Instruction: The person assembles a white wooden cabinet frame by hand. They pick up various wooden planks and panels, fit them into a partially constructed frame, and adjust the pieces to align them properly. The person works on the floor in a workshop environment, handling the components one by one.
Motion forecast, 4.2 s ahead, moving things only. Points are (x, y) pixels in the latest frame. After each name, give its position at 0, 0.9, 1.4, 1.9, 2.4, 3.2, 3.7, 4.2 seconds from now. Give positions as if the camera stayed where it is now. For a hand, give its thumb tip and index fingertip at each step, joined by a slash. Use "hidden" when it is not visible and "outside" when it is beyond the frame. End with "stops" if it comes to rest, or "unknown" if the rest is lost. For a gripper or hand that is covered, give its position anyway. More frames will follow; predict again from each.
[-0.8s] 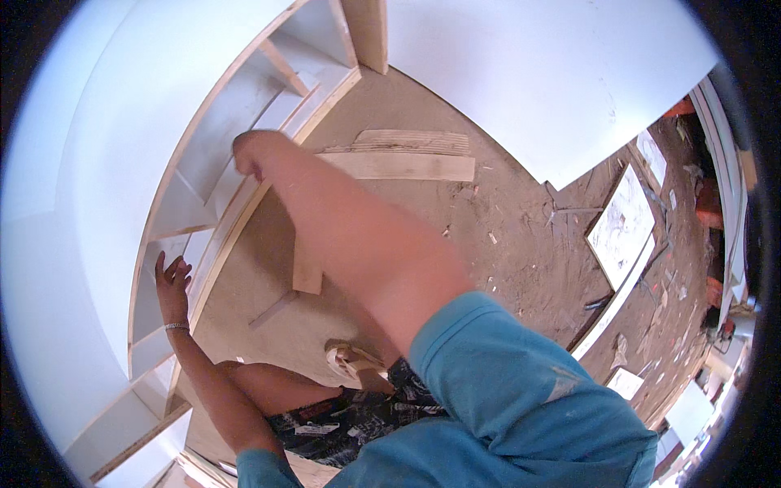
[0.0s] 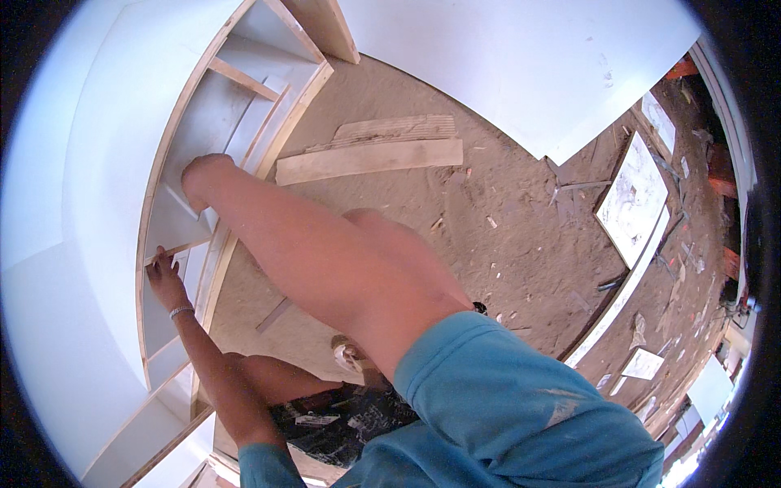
left hand: (159, 251)/(161, 249) (165, 247)/(170, 250) (175, 251)/(171, 244) (184, 246)/(179, 244) (182, 249)/(178, 244) (180, 252)/(174, 240) (180, 262)/(176, 260) (183, 243)/(185, 249)
right hand: (203, 203)/(202, 194) (198, 216)/(197, 201) (204, 210)/(201, 201) (232, 208)/(235, 199) (233, 206)/(239, 199) (236, 45)/(225, 29) (227, 79)/(221, 62) (269, 151)/(267, 141)

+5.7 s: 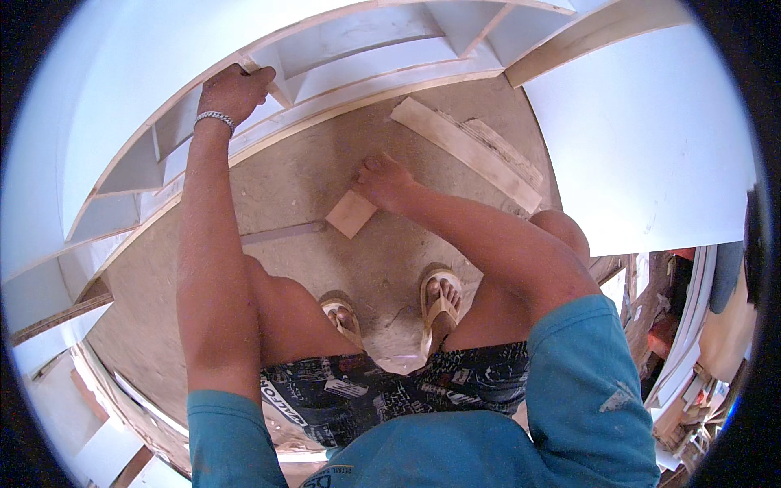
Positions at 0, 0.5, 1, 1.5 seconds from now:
short brown wooden plank: (361, 204) (362, 203) (355, 186) (335, 242)
left hand: (275, 69)/(259, 98) (282, 66)/(263, 93) (275, 70)/(264, 91) (298, 130)/(275, 138)
right hand: (368, 192)/(363, 185) (364, 187)/(360, 180) (358, 177)/(353, 168) (360, 259)/(348, 216)

